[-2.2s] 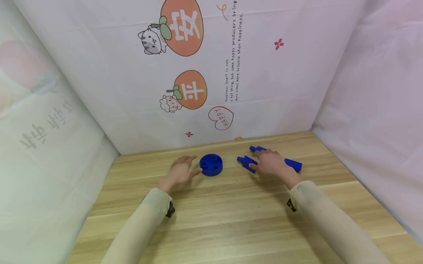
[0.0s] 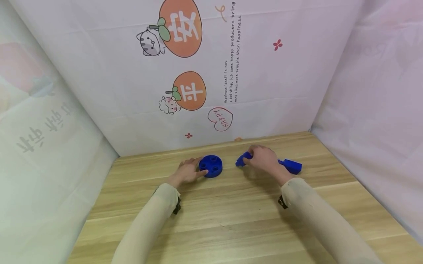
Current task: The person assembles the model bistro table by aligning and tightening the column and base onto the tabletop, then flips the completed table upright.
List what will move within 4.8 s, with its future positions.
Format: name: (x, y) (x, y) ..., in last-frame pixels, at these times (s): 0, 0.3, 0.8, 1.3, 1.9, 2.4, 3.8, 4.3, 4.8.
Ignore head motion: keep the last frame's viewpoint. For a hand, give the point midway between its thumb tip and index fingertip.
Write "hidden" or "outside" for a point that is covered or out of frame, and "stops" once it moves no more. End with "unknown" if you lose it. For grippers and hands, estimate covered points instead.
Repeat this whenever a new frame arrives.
blue square plastic leg: (245, 158) (239, 158) (226, 156) (218, 157) (213, 160) (214, 161) (213, 159) stops
right hand: (251, 158) (243, 156) (229, 153) (221, 156) (216, 159) (216, 162) (215, 158) stops

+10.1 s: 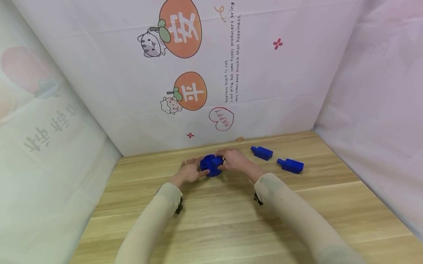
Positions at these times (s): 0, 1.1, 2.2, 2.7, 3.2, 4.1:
blue square plastic leg: (217, 161) (214, 162) (210, 162) (208, 162) (208, 162) (205, 162)
right hand: (221, 162) (238, 155) (251, 152) (254, 151) (256, 150) (267, 150)

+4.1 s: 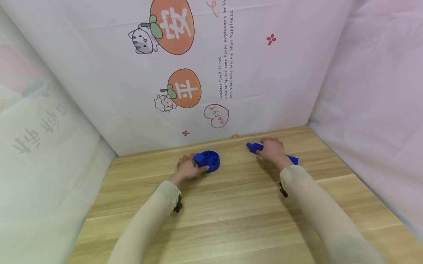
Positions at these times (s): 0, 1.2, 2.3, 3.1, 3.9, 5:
blue square plastic leg: (256, 148) (249, 145) (221, 149) (218, 152) (217, 156) (210, 154)
right hand: (262, 146) (255, 143) (223, 148) (220, 151) (221, 156) (219, 156)

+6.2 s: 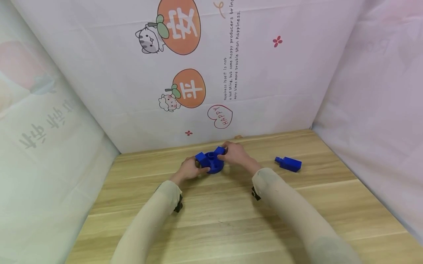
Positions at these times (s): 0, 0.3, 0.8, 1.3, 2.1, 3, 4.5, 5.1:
blue square plastic leg: (203, 160) (203, 160) (203, 160) (203, 160) (202, 156) (202, 152) (204, 148) (206, 146)
blue square plastic leg: (219, 153) (220, 153) (221, 155) (221, 156) (220, 158) (214, 159) (208, 159) (204, 159)
right hand: (224, 153) (224, 152) (225, 155) (224, 156) (243, 153) (258, 152) (268, 152) (283, 152)

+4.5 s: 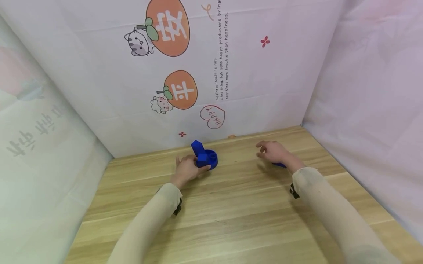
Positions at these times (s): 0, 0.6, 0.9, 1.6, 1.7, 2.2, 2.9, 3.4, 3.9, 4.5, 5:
blue square plastic leg: (280, 164) (280, 164) (280, 159) (275, 157) (274, 155) (250, 147) (218, 149) (213, 151) stops
right hand: (261, 150) (275, 150) (284, 156) (285, 158) (282, 156) (256, 147) (221, 148) (216, 152) (211, 149) (213, 149) (216, 148)

